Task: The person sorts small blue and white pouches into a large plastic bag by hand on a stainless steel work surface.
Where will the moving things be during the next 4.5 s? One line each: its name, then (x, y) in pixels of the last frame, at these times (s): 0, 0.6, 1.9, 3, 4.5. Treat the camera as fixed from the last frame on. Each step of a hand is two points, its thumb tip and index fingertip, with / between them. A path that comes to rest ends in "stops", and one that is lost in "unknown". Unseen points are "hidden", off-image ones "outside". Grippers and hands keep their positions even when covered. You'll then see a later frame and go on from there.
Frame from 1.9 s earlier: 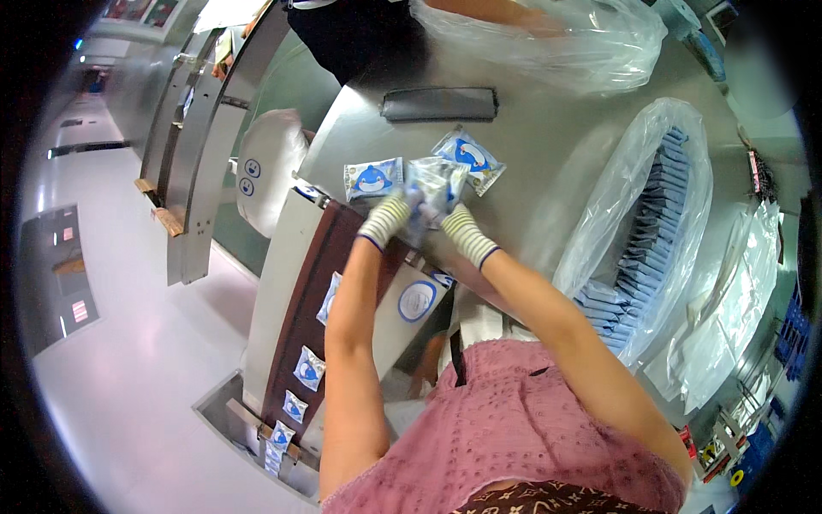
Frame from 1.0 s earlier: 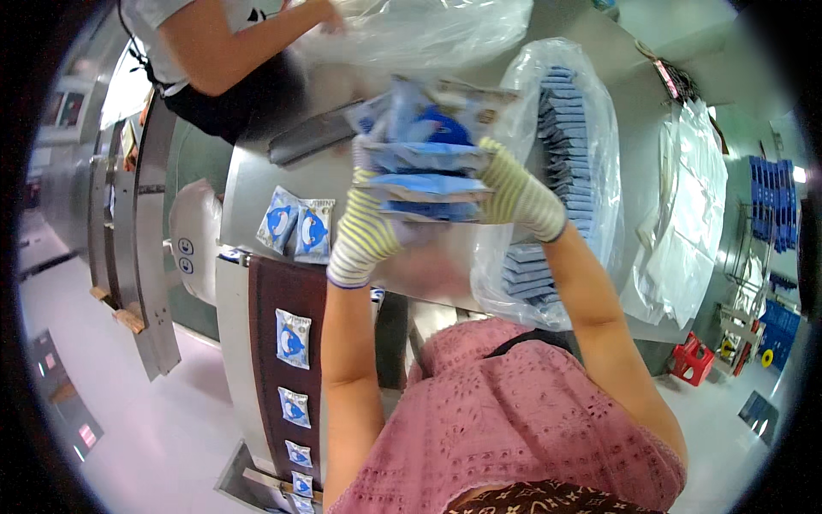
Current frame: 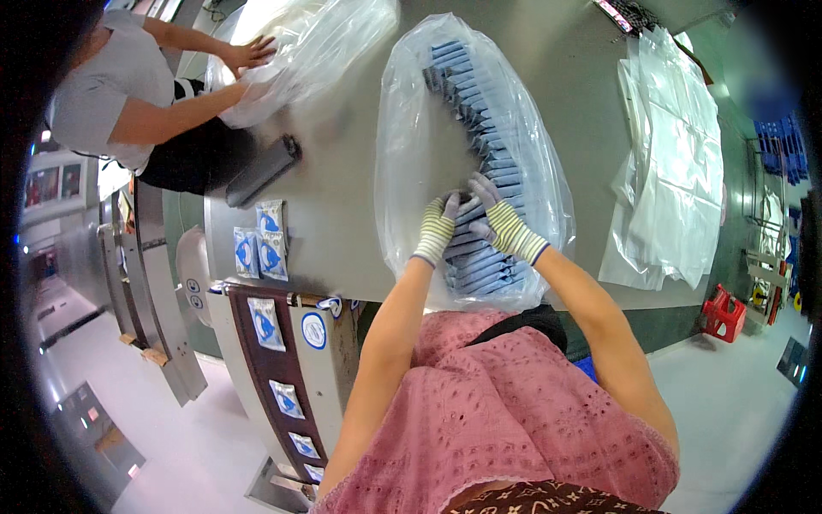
bunch of blue and white pouches: (467, 218) (459, 236) (459, 236) hidden hidden
bunch of blue and white pouches: (271, 244) (269, 248) (365, 211) (452, 170) (461, 205)
left hand: (454, 195)/(456, 194) (282, 278)/(276, 269) (375, 215)/(368, 207) (445, 207)/(433, 163) (353, 222)/(348, 214)
right hand: (471, 230)/(475, 183) (485, 259)/(474, 203) (491, 256)/(485, 201) (480, 259)/(477, 208) (475, 221)/(466, 170)

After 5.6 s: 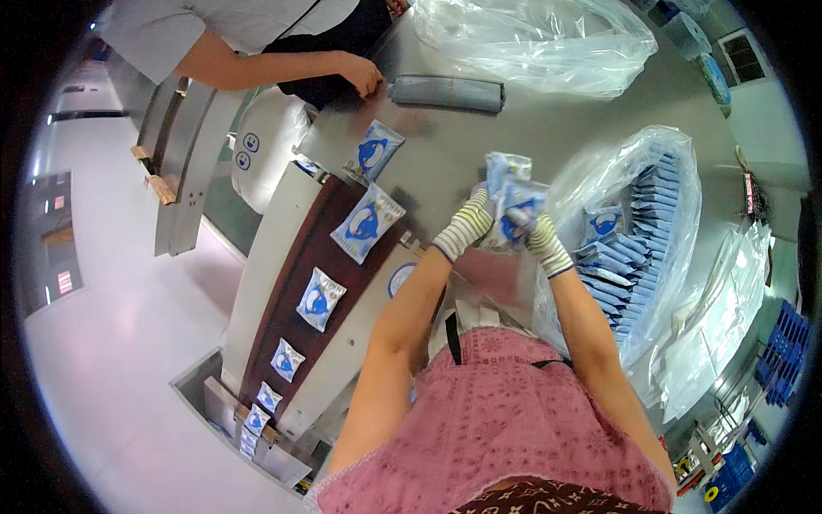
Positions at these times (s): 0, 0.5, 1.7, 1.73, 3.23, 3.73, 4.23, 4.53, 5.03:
bunch of blue and white pouches: (511, 199) (540, 232) (615, 224) (615, 232) stops
bunch of blue and white pouches: hidden hidden (470, 170) (470, 170) (424, 165) (494, 174) (510, 207) (440, 176) (554, 215)
left hand: (505, 197)/(499, 185) (462, 201)/(462, 186) (614, 206)/(609, 195) (615, 200)/(609, 197) (387, 189)/(377, 167) (499, 185)/(488, 160) (514, 219)/(504, 189) (454, 185)/(432, 152) (557, 243)/(561, 192)
right hand: (524, 209)/(523, 208) (567, 235)/(549, 221) (696, 282)/(693, 267) (700, 283)/(693, 267) (618, 238)/(635, 211) (620, 240)/(637, 213) (617, 241)/(635, 213) (618, 238)/(635, 211) (610, 239)/(630, 213)

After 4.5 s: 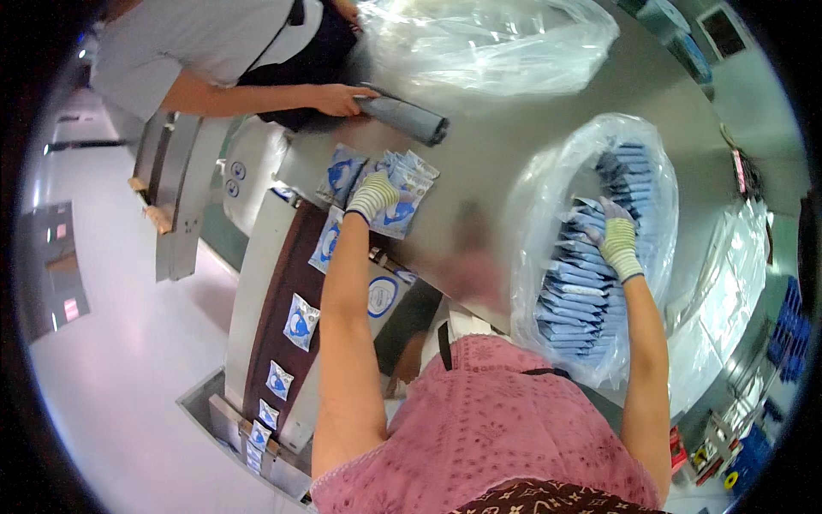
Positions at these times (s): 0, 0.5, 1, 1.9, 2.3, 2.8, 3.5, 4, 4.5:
bunch of blue and white pouches: (401, 193) (510, 218) (583, 178) (591, 184) (598, 188) hidden hidden hidden hidden
bunch of blue and white pouches: hidden hidden (387, 189) (387, 189) (387, 189) (378, 189) (394, 201) (465, 219) (565, 165)
left hand: (413, 200)/(391, 171) (514, 246)/(513, 194) (593, 198)/(602, 169) (593, 177)/(592, 167) (411, 224)/(411, 211) (380, 198)/(374, 184) (400, 217)/(379, 195) (465, 252)/(464, 209) (577, 176)/(568, 156)
right hand: (591, 230)/(606, 199) (582, 232)/(600, 202) (610, 237)/(620, 213) (598, 189)/(601, 166) (603, 188)/(610, 164) (605, 181)/(611, 158) (607, 184)/(611, 162) (588, 193)/(597, 173) (583, 207)/(590, 180)

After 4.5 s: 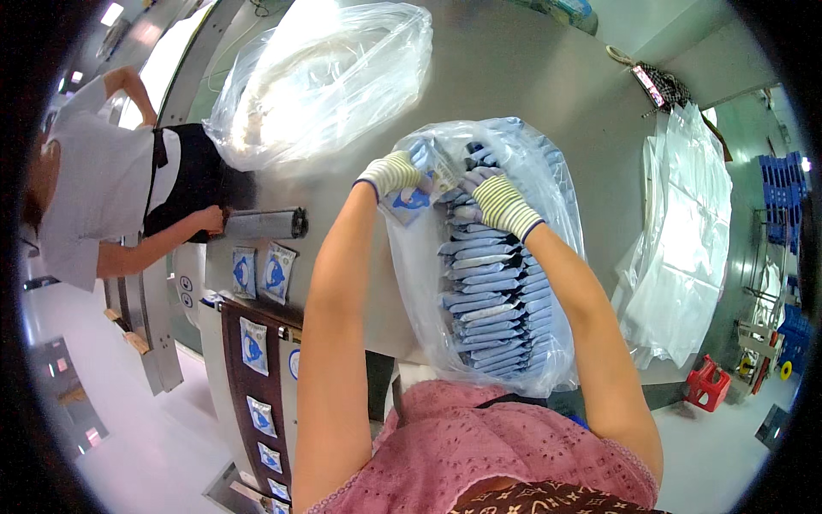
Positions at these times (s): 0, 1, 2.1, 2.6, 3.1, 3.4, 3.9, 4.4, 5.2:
large clear plastic bag of pouches: (488, 254) (507, 242) (477, 230) (487, 231) (494, 236) stops
bunch of blue and white pouches: (421, 180) (470, 161) hidden hidden hidden hidden hidden hidden hidden
bunch of blue and white pouches: hidden (279, 267) (279, 267) (279, 267) (271, 264) (280, 262) (337, 262) (368, 259) (371, 296)
single blue and white pouch: hidden hidden hidden hidden hidden hidden hidden (355, 197) (362, 161)
left hand: (437, 186)/(428, 165) (426, 131)/(425, 131) (424, 265)/(434, 258) (420, 301)/(406, 278) (271, 302)/(265, 288) (255, 285)/(245, 271) (329, 244)/(317, 230) (359, 248)/(343, 225) (355, 275)/(367, 266)
right hand: (462, 211)/(463, 177) (464, 174)/(475, 149) (568, 269)/(554, 258) (510, 348)/(506, 330) (392, 424)/(377, 386) (307, 283)/(318, 272) (324, 245)/(341, 231) (361, 223)/(365, 198) (364, 331)/(376, 285)

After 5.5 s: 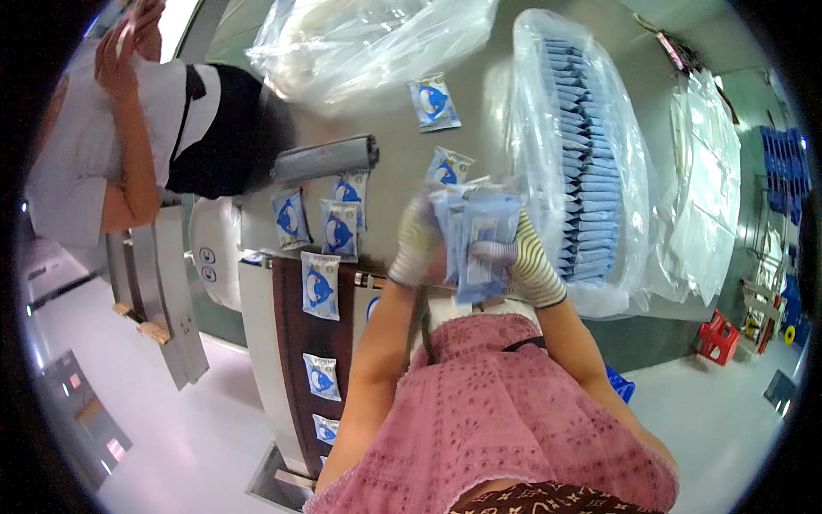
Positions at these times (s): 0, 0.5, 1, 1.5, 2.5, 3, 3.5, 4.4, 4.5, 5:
large clear plastic bag of pouches: (581, 164) (581, 164) (538, 158) (568, 163) stops
bunch of blue and white pouches: (475, 238) (553, 239) (579, 247) (574, 265) hidden hidden hidden hidden hidden hidden
bunch of blue and white pouches: (344, 218) (344, 218) (344, 218) (344, 218) (422, 225) (493, 216) (548, 228) (602, 233) (595, 230) (595, 230)
left hand: (429, 194)/(449, 186) (528, 244)/(522, 195) (577, 271)/(586, 232) (531, 257)/(532, 241) (414, 225)/(412, 221) (412, 184)/(391, 174) (540, 256)/(532, 204) (595, 215)/(589, 200) (582, 215)/(578, 194) (355, 249)/(335, 235)
right hand: (477, 258)/(480, 200) (578, 268)/(566, 213) (649, 245)/(621, 233) (576, 291)/(583, 240) (423, 246)/(425, 221) (495, 236)/(487, 211) (533, 275)/(527, 232) (670, 215)/(664, 199) (680, 205)/(675, 181) (369, 232)/(374, 231)

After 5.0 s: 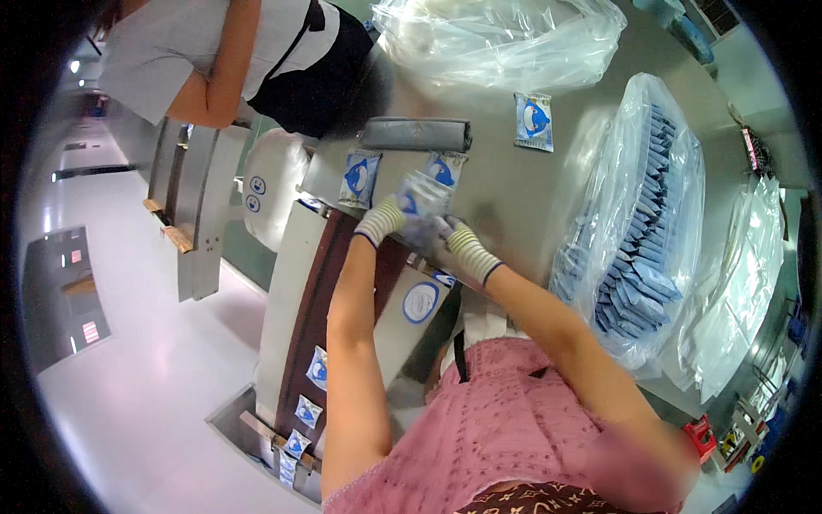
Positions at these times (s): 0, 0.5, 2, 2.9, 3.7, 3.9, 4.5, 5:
bunch of blue and white pouches: (425, 206) (494, 175) (674, 273) hidden hidden hidden hidden hidden
bunch of blue and white pouches: hidden hidden (485, 207) (407, 203) (505, 216) (532, 209) (694, 251) (690, 251)
left hand: (421, 226)/(406, 207) (499, 186)/(484, 158) (658, 232)/(659, 232) (392, 207)/(377, 182) (501, 219)/(513, 217) (439, 185)/(427, 178) (680, 274)/(674, 201) (663, 265)/(662, 214)
right hand: (440, 216)/(442, 217) (491, 173)/(501, 157) (688, 277)/(675, 257) (460, 183)/(465, 181) (515, 229)/(509, 211) (527, 235)/(531, 207) (654, 255)/(659, 220) (665, 256)/(673, 225)

